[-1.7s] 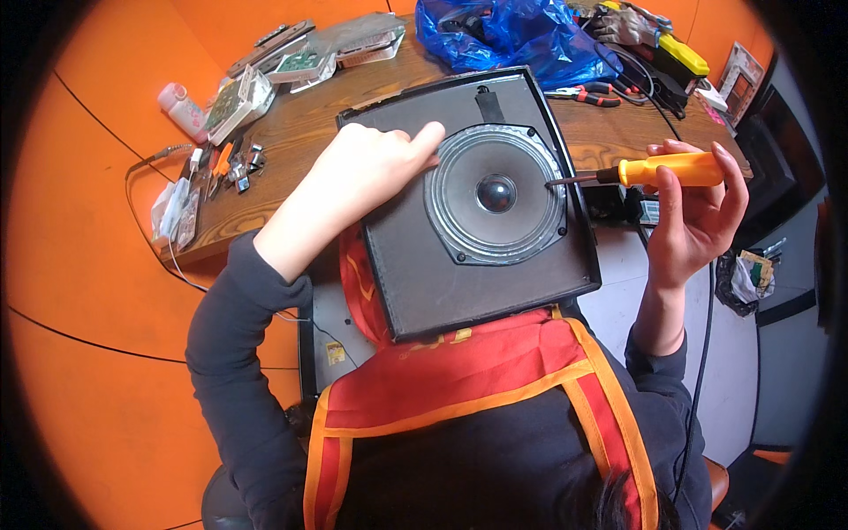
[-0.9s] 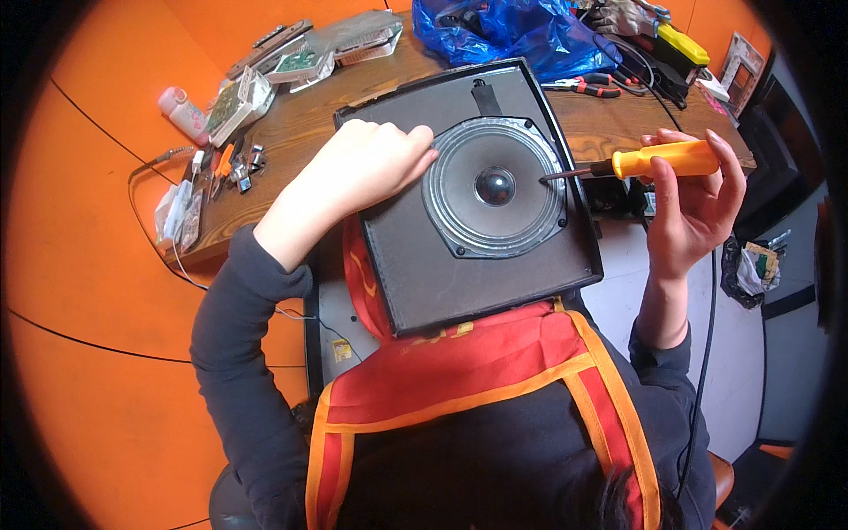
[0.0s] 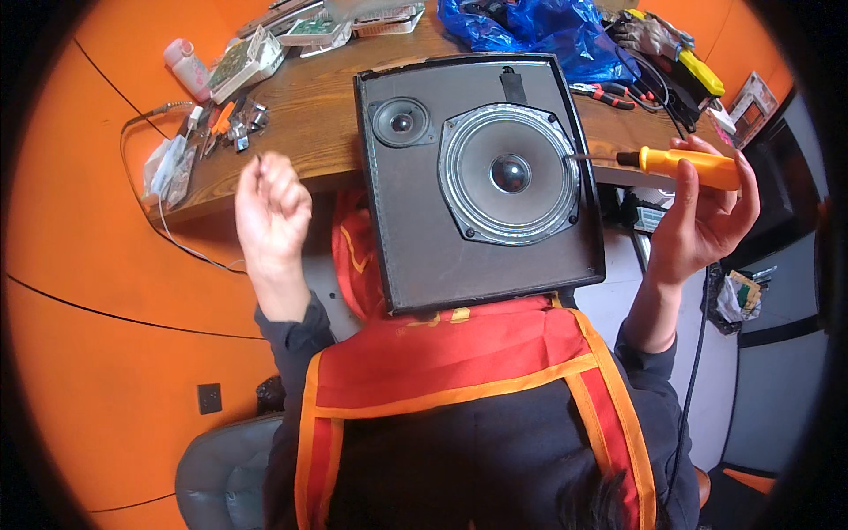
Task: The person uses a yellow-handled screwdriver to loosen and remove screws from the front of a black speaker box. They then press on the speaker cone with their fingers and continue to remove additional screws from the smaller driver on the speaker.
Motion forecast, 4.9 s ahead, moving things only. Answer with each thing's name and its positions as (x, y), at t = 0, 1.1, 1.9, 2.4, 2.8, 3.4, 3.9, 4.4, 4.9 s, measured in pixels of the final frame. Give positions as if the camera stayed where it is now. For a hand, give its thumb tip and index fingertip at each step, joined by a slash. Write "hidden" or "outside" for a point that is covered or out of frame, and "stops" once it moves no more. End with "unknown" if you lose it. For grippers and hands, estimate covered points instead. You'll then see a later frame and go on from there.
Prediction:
yellow-handled screwdriver: (660, 162) (641, 95) (609, 70) (601, 83) (605, 71) (609, 63) (622, 77) (615, 82) (622, 84)
small black screw: (258, 159) hidden hidden (355, 256) (357, 254) hidden hidden hidden hidden
left hand: (255, 152)/(256, 169) (335, 238)/(338, 242) (347, 237)/(351, 241) (352, 240)/(356, 235) (345, 237)/(354, 231) (304, 215)/(305, 255) outside outside/(566, 529) (547, 314)/(516, 337)
right hand: (681, 159)/(737, 147) (661, 80)/(713, 61) (609, 51)/(647, 2) (621, 79)/(626, 20) (618, 57)/(656, 9) (627, 51)/outside (653, 70)/(675, 20) (646, 77)/(670, 23) (648, 73)/(670, 35)

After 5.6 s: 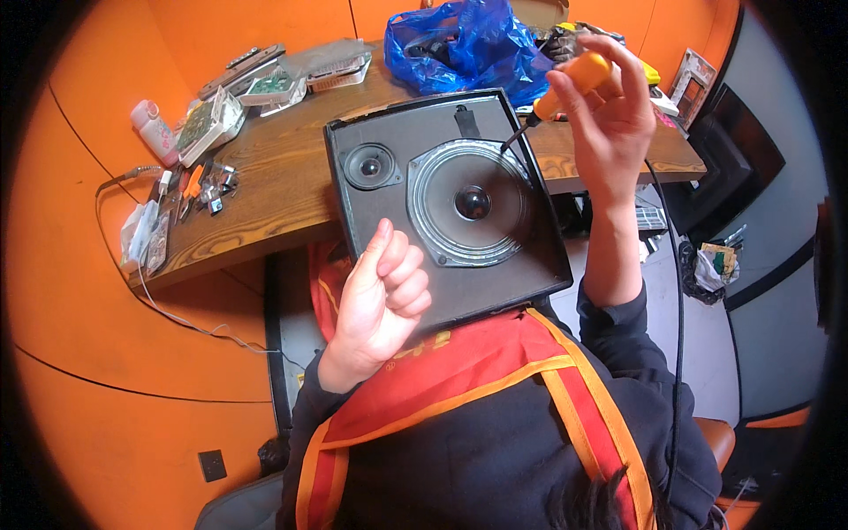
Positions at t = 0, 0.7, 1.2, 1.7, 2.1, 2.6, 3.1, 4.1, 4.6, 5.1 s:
yellow-handled screwdriver: (555, 98) (563, 102) (559, 104) (565, 105) (567, 109) (568, 109) (568, 106) (525, 143) (516, 145) (518, 143)
right hand: (564, 75)/(587, 25) (582, 78)/(621, 33) (577, 93)/(611, 46) (566, 98)/(605, 42) (584, 105)/(618, 58) (570, 109)/(625, 65) (565, 106)/(620, 59) (510, 151)/(520, 140) stops

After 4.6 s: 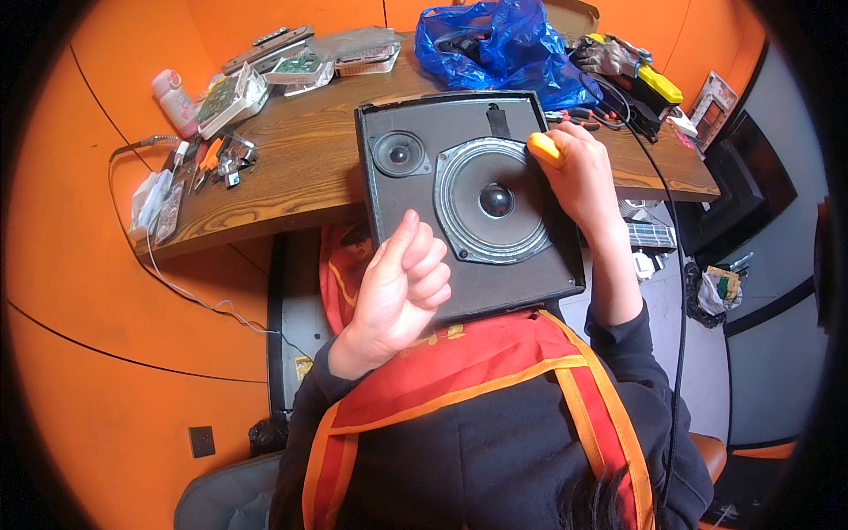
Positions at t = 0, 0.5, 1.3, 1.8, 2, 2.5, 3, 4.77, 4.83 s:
yellow-handled screwdriver: (542, 148) (544, 146) (544, 145) (543, 146) (547, 145) (460, 260) (621, 173) (538, 238) (538, 238)
right hand: (535, 150)/(543, 141) (539, 153)/(543, 143) (540, 151)/(544, 141) (543, 151)/(544, 140) (541, 146)/(540, 137) (453, 264)/(432, 252) (615, 130)/(579, 106) (601, 202)/(565, 218) (599, 202)/(564, 218)

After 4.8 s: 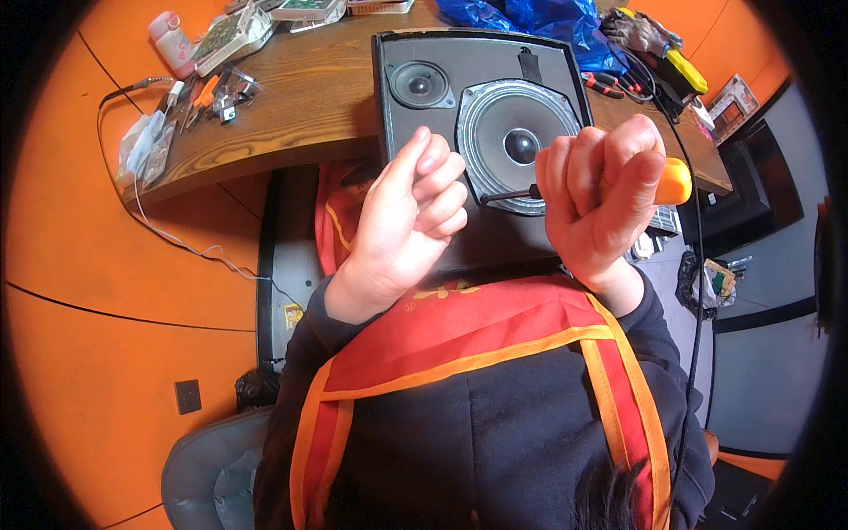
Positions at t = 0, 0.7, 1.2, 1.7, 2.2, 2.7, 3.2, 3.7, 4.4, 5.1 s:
yellow-handled screwdriver: (583, 189) (577, 175) (587, 197) (587, 198) (567, 216) (565, 194) (568, 210) (560, 204) (562, 194) (564, 190)
right hand: (657, 161)/(611, 173) (579, 145)/(623, 116) (612, 178)/(648, 163) (613, 179)/(652, 162) (567, 249)/(613, 210) (615, 218)/(594, 171) (616, 246)/(583, 195) (603, 241)/(572, 179) (614, 236)/(579, 182) (617, 217)/(582, 162)

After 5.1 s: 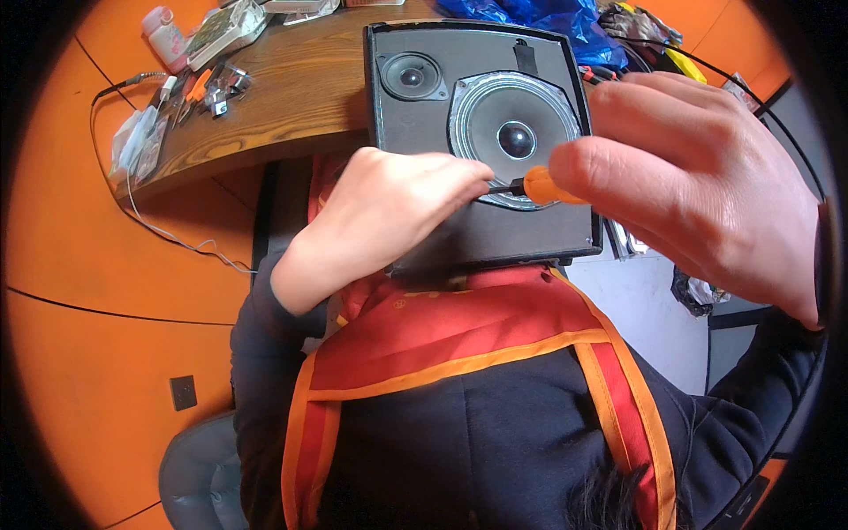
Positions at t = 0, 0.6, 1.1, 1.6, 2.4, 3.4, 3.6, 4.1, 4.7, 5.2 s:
yellow-handled screwdriver: (559, 184) (570, 180) (560, 187) (567, 186) (693, 182) (668, 176) (668, 177) (667, 175) (676, 183) (675, 186)
left hand: (465, 187)/(472, 175) (467, 197)/(481, 179) (469, 196)/(461, 184) (472, 193)/(467, 181) (474, 198)/(458, 188) (450, 196)/(463, 185) (448, 198)/(465, 187) (442, 191)/(458, 184) (473, 196)/(453, 184) (442, 196)/(452, 184)
right hand: (613, 213)/(577, 156) (590, 211)/(570, 133) (613, 219)/(573, 169) (621, 219)/(585, 170) (740, 188)/(733, 159) (709, 173)/(700, 155) (711, 173)/(703, 158) (712, 173)/(703, 160) (720, 180)/(712, 163) (721, 185)/(713, 166)

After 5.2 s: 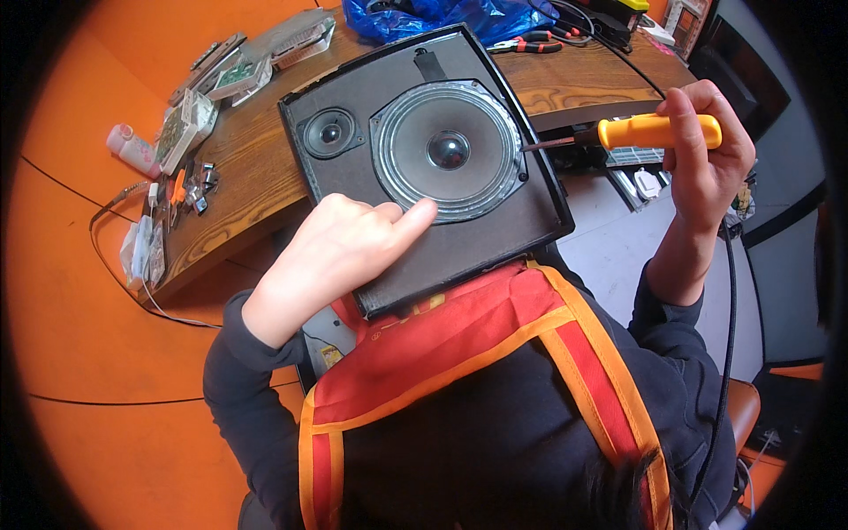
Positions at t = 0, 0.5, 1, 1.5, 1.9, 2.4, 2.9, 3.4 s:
yellow-handled screwdriver: (623, 134) (623, 135) (622, 135) (626, 138) (622, 149) (610, 151) (605, 144) (599, 142)
small black screw: hidden hidden hidden hidden (224, 285) (244, 295) hidden hidden
left hand: (401, 230)/(405, 217) (410, 221)/(401, 221) (428, 230)/(402, 225) (430, 229)/(398, 237) (215, 272)/(237, 305) (236, 289)/(249, 303) (241, 285)/(260, 314) (248, 280)/(268, 310)
right hand: (674, 110)/(660, 91) (676, 114)/(660, 92) (674, 113)/(659, 93) (682, 116)/(665, 100) (674, 107)/(658, 108) (638, 105)/(649, 115) (619, 97)/(648, 114) (622, 162)/(633, 126)

